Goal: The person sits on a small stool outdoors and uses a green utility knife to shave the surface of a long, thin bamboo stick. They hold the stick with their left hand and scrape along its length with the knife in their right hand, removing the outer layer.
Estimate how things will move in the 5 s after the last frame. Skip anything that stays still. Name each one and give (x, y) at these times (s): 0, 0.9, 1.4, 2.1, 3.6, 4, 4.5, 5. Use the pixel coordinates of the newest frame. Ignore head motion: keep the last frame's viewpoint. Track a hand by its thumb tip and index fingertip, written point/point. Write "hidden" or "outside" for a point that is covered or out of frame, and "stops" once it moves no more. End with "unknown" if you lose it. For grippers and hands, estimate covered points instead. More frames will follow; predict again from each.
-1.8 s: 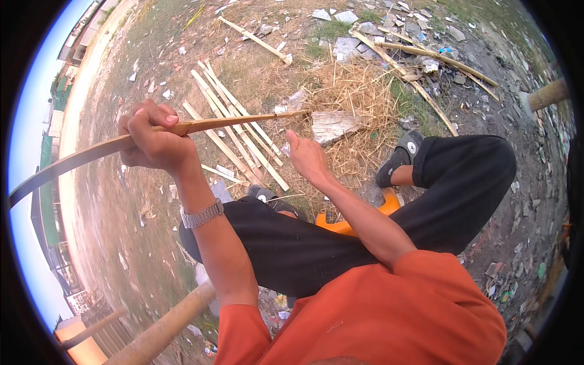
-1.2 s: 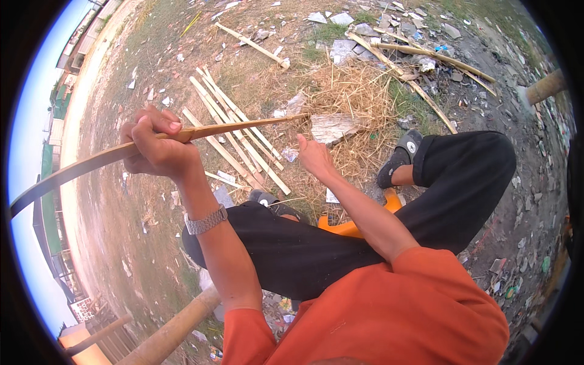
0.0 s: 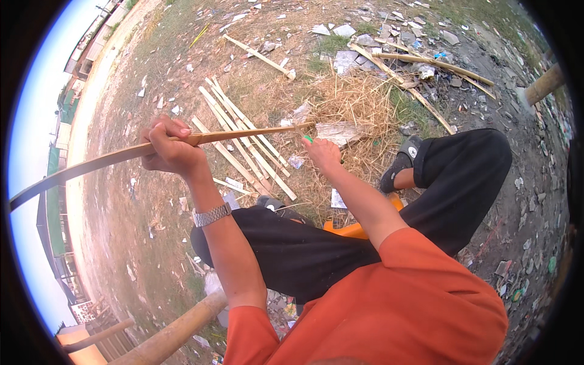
long thin bamboo stick: (197, 139) (204, 137) (206, 135) (203, 143) (229, 122) (221, 124) (224, 126) (234, 122)
green utility knife: (308, 138) (304, 131) (303, 128) (359, 103) (273, 136) (252, 135) (282, 141) (262, 134)
left hand: (161, 124)/(168, 140) (167, 121)/(175, 139) (170, 115)/(179, 133) (169, 122)/(179, 140) (155, 108)/(186, 108) (145, 111)/(180, 109) (149, 114)/(188, 113) (153, 114)/(194, 112)
right hand: (303, 137)/(314, 146) (299, 131)/(314, 140) (305, 127)/(312, 144) (338, 101)/(353, 105) (274, 136)/(279, 151) (260, 140)/(271, 155) (281, 144)/(288, 156) (274, 140)/(279, 155)

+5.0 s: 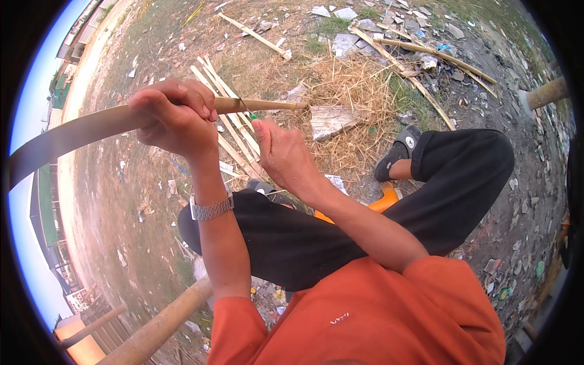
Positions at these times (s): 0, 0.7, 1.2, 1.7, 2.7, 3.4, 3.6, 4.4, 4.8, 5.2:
long thin bamboo stick: (221, 105) (211, 106) (206, 107) (206, 106) (204, 109) (211, 107) (204, 110) (205, 102) (199, 102) (205, 105)
green utility knife: (253, 117) (266, 120) (303, 126) (274, 120) (266, 120) (268, 115) (280, 120) (287, 116) (283, 108) (291, 110)
left hand: (128, 98)/(176, 93) (119, 100)/(162, 98) (118, 106)/(165, 101) (119, 101)/(164, 98) (120, 104)/(165, 101) (122, 104)/(168, 101) (115, 101)/(159, 100) (116, 98)/(161, 96) stops
right hand: (266, 125)/(271, 140) (264, 124)/(272, 136) (300, 134)/(308, 135) (280, 129)/(291, 149) (268, 131)/(277, 134) (278, 127)/(287, 133) (281, 124)/(290, 129) (289, 123)/(296, 129) (288, 117)/(295, 122) (296, 122)/(304, 125)

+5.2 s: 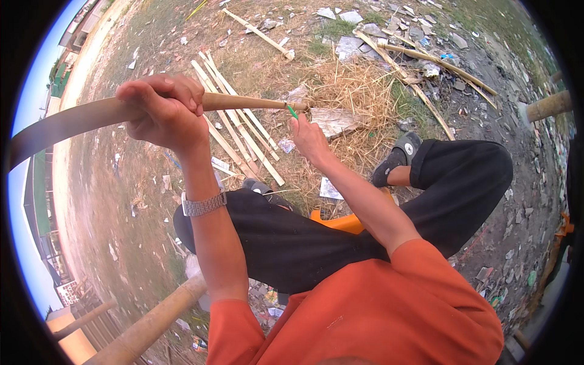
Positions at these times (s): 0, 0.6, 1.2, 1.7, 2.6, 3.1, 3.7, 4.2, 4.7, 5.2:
long thin bamboo stick: (210, 101) (210, 96) (203, 110) (195, 111) (201, 111) (209, 107) (206, 105) (202, 104) (194, 99) (197, 104)
green utility knife: (292, 111) (326, 73) (247, 123) (256, 125) (284, 124) (284, 121) (292, 120) (305, 125) (254, 119) (247, 117)
left hand: (120, 92)/(167, 93) (116, 90)/(171, 79) (157, 70)/(188, 95) (147, 75)/(173, 98) (148, 75)/(172, 91) (152, 73)/(177, 89) (149, 73)/(173, 89) (146, 71)/(171, 90) (141, 62)/(166, 85) (138, 72)/(168, 88)
right hand: (297, 123)/(304, 126) (330, 84)/(335, 91) (265, 146)/(277, 154) (265, 142)/(275, 147) (284, 133)/(293, 140) (288, 131)/(295, 136) (294, 128)/(300, 135) (306, 133)/(312, 140) (265, 144)/(272, 140) (258, 135)/(270, 141)

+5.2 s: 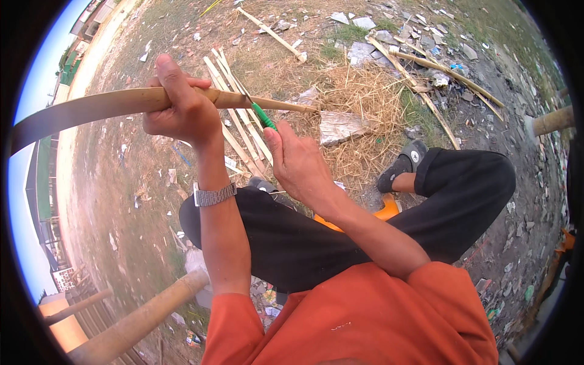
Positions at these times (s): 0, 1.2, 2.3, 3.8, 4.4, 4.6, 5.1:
long thin bamboo stick: (215, 99) (220, 100) (215, 101) (224, 113) (227, 109) (224, 104) (226, 102)
green utility knife: (262, 116) (290, 119) (313, 127) (282, 132) (291, 128) (298, 129) (288, 126)
left hand: (160, 62)/(188, 81) (166, 62)/(189, 82) (156, 66)/(178, 91) (181, 74)/(191, 101) (180, 70)/(191, 98) stops
right hand: (272, 134)/(282, 141) (297, 132)/(303, 141) (311, 133)/(318, 138) (285, 144)/(295, 152) (294, 139)/(303, 148) stops

